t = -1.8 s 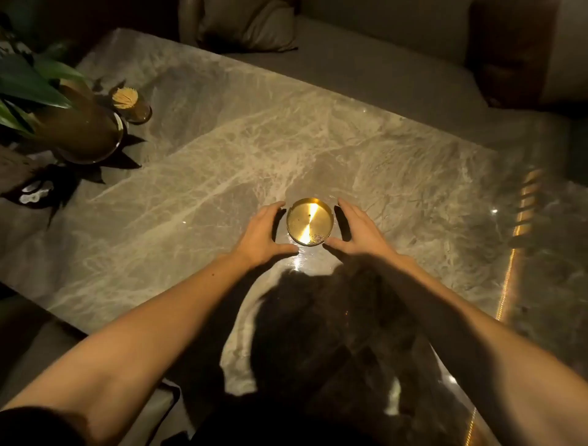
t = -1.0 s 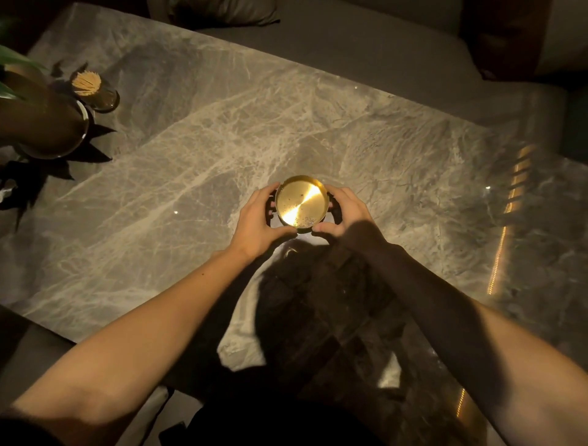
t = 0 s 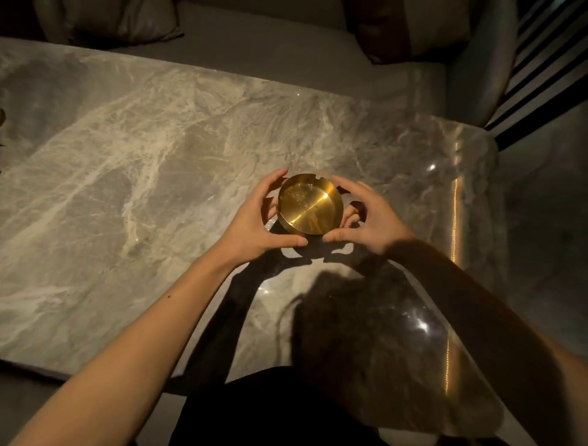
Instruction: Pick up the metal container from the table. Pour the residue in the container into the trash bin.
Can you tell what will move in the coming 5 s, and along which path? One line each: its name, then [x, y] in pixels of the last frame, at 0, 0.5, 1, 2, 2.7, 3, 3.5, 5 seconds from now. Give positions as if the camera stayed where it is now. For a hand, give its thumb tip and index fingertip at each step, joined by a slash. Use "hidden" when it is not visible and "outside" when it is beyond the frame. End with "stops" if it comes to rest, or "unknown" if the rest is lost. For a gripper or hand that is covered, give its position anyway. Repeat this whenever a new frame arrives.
round gold metal ashtray: [311, 204] [433, 226] [417, 206] outside [513, 280] [476, 285] [445, 291] [429, 288]
left hand: [304, 247]/[289, 180] [420, 265]/[414, 198] [409, 248]/[393, 185] outside/[570, 237] [520, 294]/[503, 273] [482, 295]/[466, 283] [447, 291]/[431, 287] [422, 286]/[413, 279]
right hand: [324, 240]/[328, 178] [455, 265]/[450, 197] [432, 244]/[445, 190] outside [522, 293]/[516, 279] [486, 294]/[479, 286] [456, 293]/[454, 293] [441, 294]/[438, 284]

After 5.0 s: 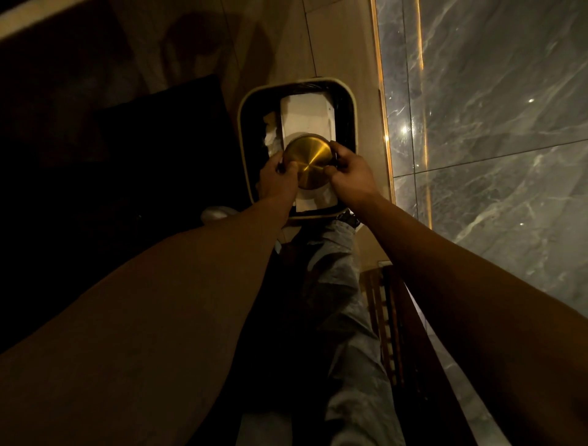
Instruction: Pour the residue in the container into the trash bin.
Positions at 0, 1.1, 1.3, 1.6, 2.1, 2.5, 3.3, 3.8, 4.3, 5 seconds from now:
round gold metal ashtray: [310, 161] [318, 154] [319, 159] [317, 151] [317, 153] [311, 162] [307, 158] [307, 168] [312, 158] [320, 160]
left hand: [292, 164]/[282, 151] [333, 184]/[299, 132] [332, 190]/[302, 131] [335, 183]/[307, 130] [338, 184]/[314, 136] [330, 192]/[309, 144] [329, 195]/[304, 141] [330, 197]/[307, 152] [334, 192]/[310, 142] [340, 180]/[308, 152]
right hand: [328, 170]/[326, 144] [334, 158]/[333, 137] [335, 156]/[332, 140] [334, 134]/[336, 94] [319, 164]/[314, 128] [319, 163]/[314, 123] [317, 178]/[308, 140] [308, 164]/[303, 124] [316, 170]/[311, 133] [348, 147]/[337, 137]

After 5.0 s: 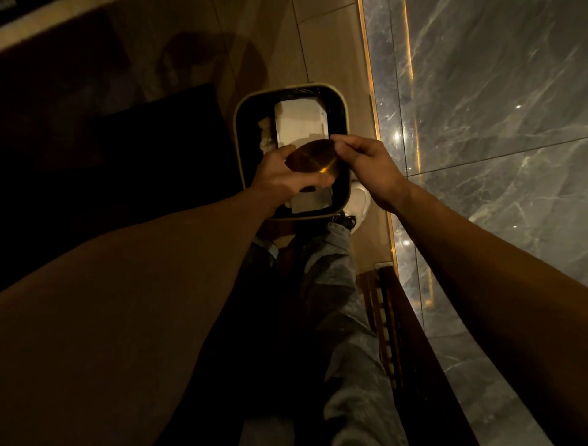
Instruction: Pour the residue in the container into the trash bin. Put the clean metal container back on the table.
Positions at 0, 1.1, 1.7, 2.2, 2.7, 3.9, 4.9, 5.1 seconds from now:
round gold metal ashtray: [313, 161] [343, 130] hidden hidden hidden hidden outside outside
left hand: [333, 180]/[302, 154] [332, 179]/[320, 111] unknown
right hand: [340, 147]/[330, 138] [393, 119]/[375, 105] unknown

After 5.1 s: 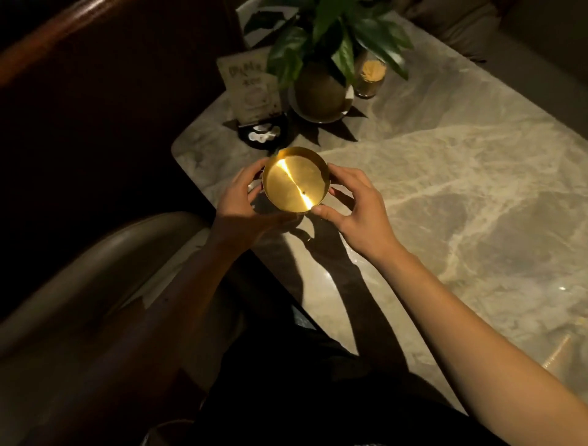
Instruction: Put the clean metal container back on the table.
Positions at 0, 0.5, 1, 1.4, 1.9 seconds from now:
round gold metal ashtray: [296, 180] [240, 164] [238, 160] [235, 161] [233, 159]
left hand: [294, 214]/[270, 161] [242, 195]/[220, 153] [246, 189]/[224, 154] [244, 189]/[221, 157] [239, 172]/[219, 148]
right hand: [308, 209]/[322, 165] [255, 187]/[266, 155] [255, 171]/[259, 151] [252, 175]/[251, 153] [263, 172]/[270, 155]

